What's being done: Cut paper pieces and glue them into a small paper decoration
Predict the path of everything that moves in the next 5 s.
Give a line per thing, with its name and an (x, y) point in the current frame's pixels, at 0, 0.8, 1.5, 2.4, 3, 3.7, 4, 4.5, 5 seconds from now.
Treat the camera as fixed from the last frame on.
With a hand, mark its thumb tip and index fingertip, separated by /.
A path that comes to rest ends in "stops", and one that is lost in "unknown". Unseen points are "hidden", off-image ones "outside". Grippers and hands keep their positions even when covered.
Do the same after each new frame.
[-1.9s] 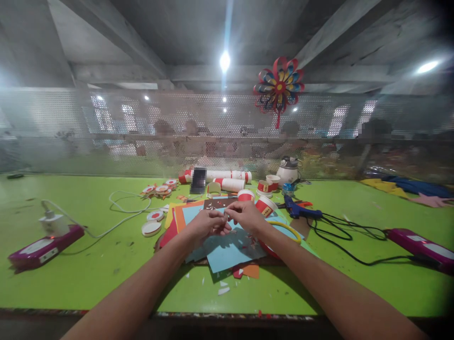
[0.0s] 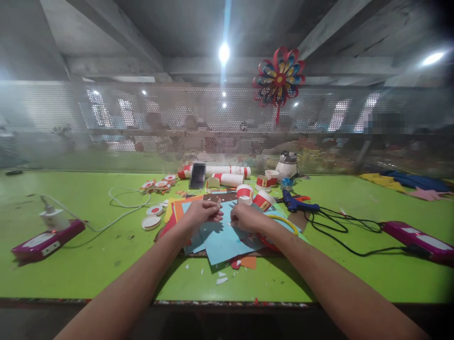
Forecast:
left hand: (223, 207)/(222, 210) (225, 208)/(222, 210) (223, 208)/(222, 211) (222, 208)/(224, 209) (224, 205)/(224, 206) (227, 214)/(228, 216) (228, 213)/(229, 217) (227, 213)/(229, 216) (229, 217)/(229, 216)
right hand: (232, 224)/(231, 219) (233, 226)/(231, 219) (230, 225)/(229, 218) (225, 210)/(223, 212) (228, 201)/(229, 206) (228, 209)/(227, 213) stops

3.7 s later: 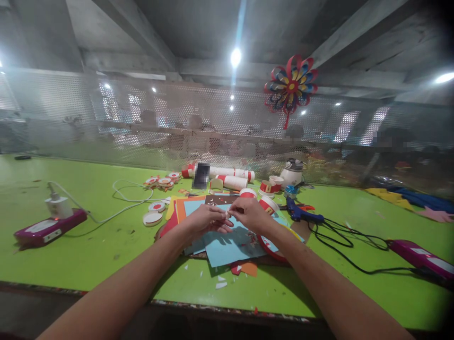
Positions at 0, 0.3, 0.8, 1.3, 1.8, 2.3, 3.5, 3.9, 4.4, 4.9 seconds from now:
right hand: (231, 212)/(230, 216) (231, 211)/(230, 215) (229, 212)/(229, 215) (230, 210)/(229, 215) (232, 201)/(231, 208) (231, 209)/(228, 212) (227, 210)/(227, 216) (231, 207)/(228, 205) (232, 215)/(230, 215) (233, 214)/(228, 209)

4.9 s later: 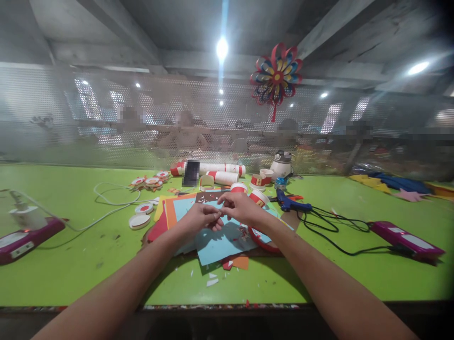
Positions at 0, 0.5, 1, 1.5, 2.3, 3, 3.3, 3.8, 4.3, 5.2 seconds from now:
right hand: (222, 210)/(217, 206) (222, 208)/(222, 213) (221, 208)/(222, 214) (222, 209)/(221, 213) (221, 209)/(219, 214) (221, 209)/(219, 213) (221, 208)/(218, 212) (221, 209)/(219, 213) stops

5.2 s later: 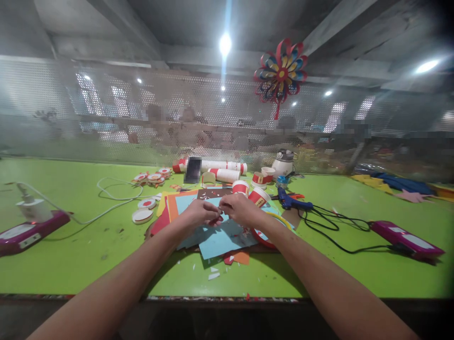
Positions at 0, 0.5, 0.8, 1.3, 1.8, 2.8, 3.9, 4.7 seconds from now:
small white and red paper piece: (219, 209) (219, 210) (219, 209) (222, 209) (222, 207) (220, 203) (216, 202) (208, 184)
scissors with red and yellow handles: (265, 223) (265, 223) (265, 223) (265, 223) (265, 223) (265, 223) (265, 223) (250, 214)
left hand: (222, 217)/(223, 216) (223, 217)/(222, 218) (225, 215)/(222, 217) (227, 214)/(223, 219) (227, 212)/(224, 215) (226, 207)/(222, 211) (220, 202)/(218, 206) (210, 186)/(210, 193)
right hand: (223, 207)/(221, 212) (222, 209)/(223, 215) (222, 208)/(222, 214) (224, 207)/(223, 209) (224, 205)/(225, 209) (222, 203)/(223, 206) (237, 199)/(239, 204) (274, 233)/(256, 214)

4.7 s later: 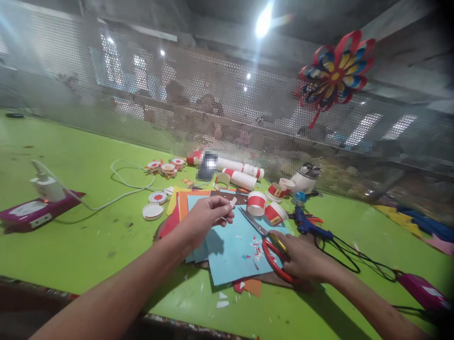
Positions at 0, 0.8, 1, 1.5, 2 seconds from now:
small white and red paper piece: (233, 202) (231, 197) (232, 198) (237, 210) (239, 214)
scissors with red and yellow handles: (267, 237) (287, 222) (282, 223) (272, 245) (271, 244)
left hand: (236, 206)/(233, 212) (234, 199)/(233, 206) (235, 201)/(234, 208) (241, 211)/(239, 216) (243, 215)/(242, 222)
right hand: (289, 262)/(270, 234) (288, 234)/(278, 228) (284, 245)/(275, 226) (274, 269)/(261, 244) (278, 265)/(259, 246)

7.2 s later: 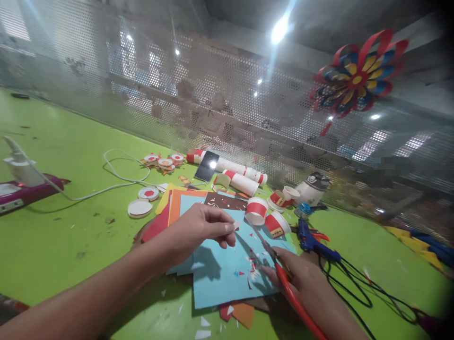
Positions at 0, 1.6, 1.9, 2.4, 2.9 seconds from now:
small white and red paper piece: (236, 226) (230, 233) (229, 227) (235, 226) (242, 223)
scissors with red and yellow handles: (275, 260) (276, 283) stops
left hand: (236, 228)/(238, 234) (236, 239)/(232, 240) (237, 232)/(232, 234) (239, 235)/(235, 234) (149, 208)/(144, 197)
right hand: (267, 267)/(264, 253) (232, 317)/(219, 300) (251, 220)/(245, 218) (237, 223)/(237, 228) (240, 222)/(238, 217)

